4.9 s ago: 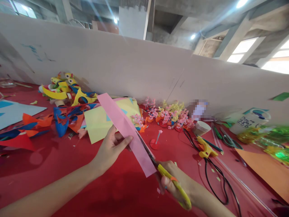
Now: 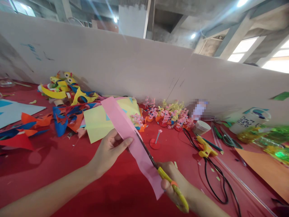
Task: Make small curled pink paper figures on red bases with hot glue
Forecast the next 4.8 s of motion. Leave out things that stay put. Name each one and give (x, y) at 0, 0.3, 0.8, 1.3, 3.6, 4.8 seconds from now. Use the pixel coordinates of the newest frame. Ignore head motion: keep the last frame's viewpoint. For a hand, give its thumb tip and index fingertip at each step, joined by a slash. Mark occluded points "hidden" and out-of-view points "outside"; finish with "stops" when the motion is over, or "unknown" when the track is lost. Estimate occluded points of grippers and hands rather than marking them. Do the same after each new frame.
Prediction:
wide pink paper strip: (134, 143) (133, 145) (134, 151) (135, 152) (139, 159) (140, 166)
left hand: (132, 139)/(130, 137) (127, 133)/(128, 129) (131, 137)/(131, 137) (132, 139)/(131, 137) (129, 136)/(130, 135) (135, 142)/(132, 133)

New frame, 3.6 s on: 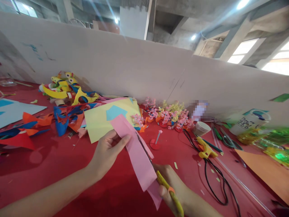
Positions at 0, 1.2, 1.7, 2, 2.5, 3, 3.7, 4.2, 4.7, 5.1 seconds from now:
wide pink paper strip: (139, 159) (140, 166) (136, 169) (140, 175) (147, 175) (145, 175) (146, 180) (145, 180) (109, 145) (99, 129)
yellow-handled scissors: (159, 175) (159, 173) (157, 173) (158, 173) (159, 174) (159, 174) (159, 174) (159, 174) (161, 173) (172, 170)
left hand: (130, 136)/(130, 135) (135, 142)/(133, 133) (130, 133)/(131, 131) (134, 140)/(135, 138) (136, 142)/(138, 142) (131, 137)/(132, 142) (136, 144)/(132, 152) (134, 143)/(131, 152) (102, 112)/(100, 112) (137, 131)/(143, 137)
right hand: (158, 190)/(153, 188) (159, 186)/(157, 185) (156, 184)/(160, 183) unknown

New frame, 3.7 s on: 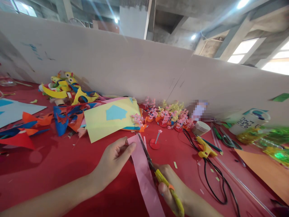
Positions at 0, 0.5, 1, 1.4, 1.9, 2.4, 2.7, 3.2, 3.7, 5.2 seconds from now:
wide pink paper strip: (145, 180) (145, 180) (108, 144) (98, 129) stops
yellow-handled scissors: (158, 174) (158, 173) (160, 173) (173, 170) (184, 162) (191, 157) (194, 155) (200, 152) stops
thin pink paper strip: hidden hidden (152, 163) (152, 163) (152, 163) (158, 161) (158, 167) (143, 158) (153, 163) (185, 176)
left hand: (135, 144)/(132, 152) (134, 143)/(131, 152) (102, 111)/(100, 111) (136, 131)/(143, 136) (142, 167)/(143, 153) (140, 166)/(147, 168) (141, 165)/(147, 169) (143, 158)/(143, 162) (143, 166)/(140, 171) (159, 136)/(157, 135)
right hand: (159, 186)/(159, 186) (156, 181)/(158, 184) (157, 177)/(155, 185) (164, 169)/(159, 182) unknown

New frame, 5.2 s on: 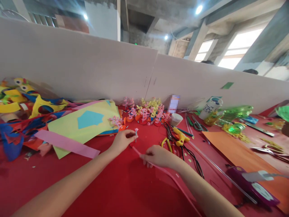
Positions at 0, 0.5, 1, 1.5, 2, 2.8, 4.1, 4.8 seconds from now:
blue stick figure on red base: (135, 137) (132, 137) (133, 138) (131, 137) stops
yellow hot glue gun: (181, 137) (180, 135) (179, 134) (172, 116) (150, 130) (147, 133) stops
left hand: (137, 136)/(136, 136) (133, 135)/(135, 133) (134, 136)/(136, 135) (132, 135)/(132, 132) (131, 133)/(131, 130) stops
right hand: (140, 154)/(147, 164) (166, 143)/(170, 144) (178, 135)/(182, 142) (172, 119)/(171, 121) (147, 136)/(146, 137) (144, 139)/(144, 137) stops

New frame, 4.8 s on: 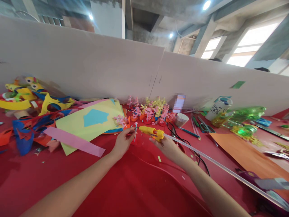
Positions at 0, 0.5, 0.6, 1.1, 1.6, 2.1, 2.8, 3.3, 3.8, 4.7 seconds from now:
thin pink paper strip: (166, 171) (166, 171) (166, 171) (166, 171) (166, 171) (136, 153) (158, 151) (159, 154) (167, 165) (166, 159)
blue stick figure on red base: (135, 134) (135, 135) (135, 135) (135, 134) (136, 136) (137, 135) (142, 140) (142, 140) (142, 141) (142, 137)
yellow hot glue gun: (153, 132) (153, 132) (154, 131) (188, 129) (184, 137) stops
left hand: (136, 132)/(136, 129) (136, 132)/(136, 129) (136, 133)/(136, 129) (137, 132)/(136, 131) (138, 134)/(138, 134) (138, 133)/(137, 133) (143, 140)/(143, 140) (143, 140)/(143, 139) (143, 140)/(144, 140) (142, 139)/(142, 138)
right hand: (149, 138)/(150, 137) (150, 138)/(150, 137) (151, 138)/(150, 138) (186, 127)/(188, 136) (184, 130)/(191, 136) (140, 152)/(137, 154) (148, 134)/(147, 135) (148, 136)/(144, 134) (146, 136)/(144, 134) (147, 138)/(150, 130)

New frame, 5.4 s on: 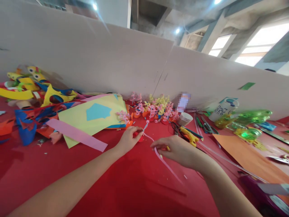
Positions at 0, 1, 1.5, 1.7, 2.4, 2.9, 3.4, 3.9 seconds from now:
thin pink paper strip: (157, 152) (151, 131) (143, 122) (147, 129) (152, 136) (155, 142) (145, 153) (137, 126)
blue stick figure on red base: (143, 132) (147, 135) (147, 135) (147, 135) (146, 135) (146, 135) (148, 136) (146, 141)
left hand: (141, 132)/(143, 132) (146, 137)/(148, 136) (144, 137)/(146, 136) (145, 137)/(146, 136) (148, 137)/(149, 133) (147, 137)/(148, 132) (148, 140)/(149, 137) (149, 142)/(151, 141)
right hand: (159, 149)/(149, 149) (154, 131)/(151, 128) (154, 136)/(150, 135) (155, 135)/(153, 134) (154, 140)/(154, 137) (163, 155)/(155, 155) (148, 151)/(136, 156) (142, 130)/(143, 132)

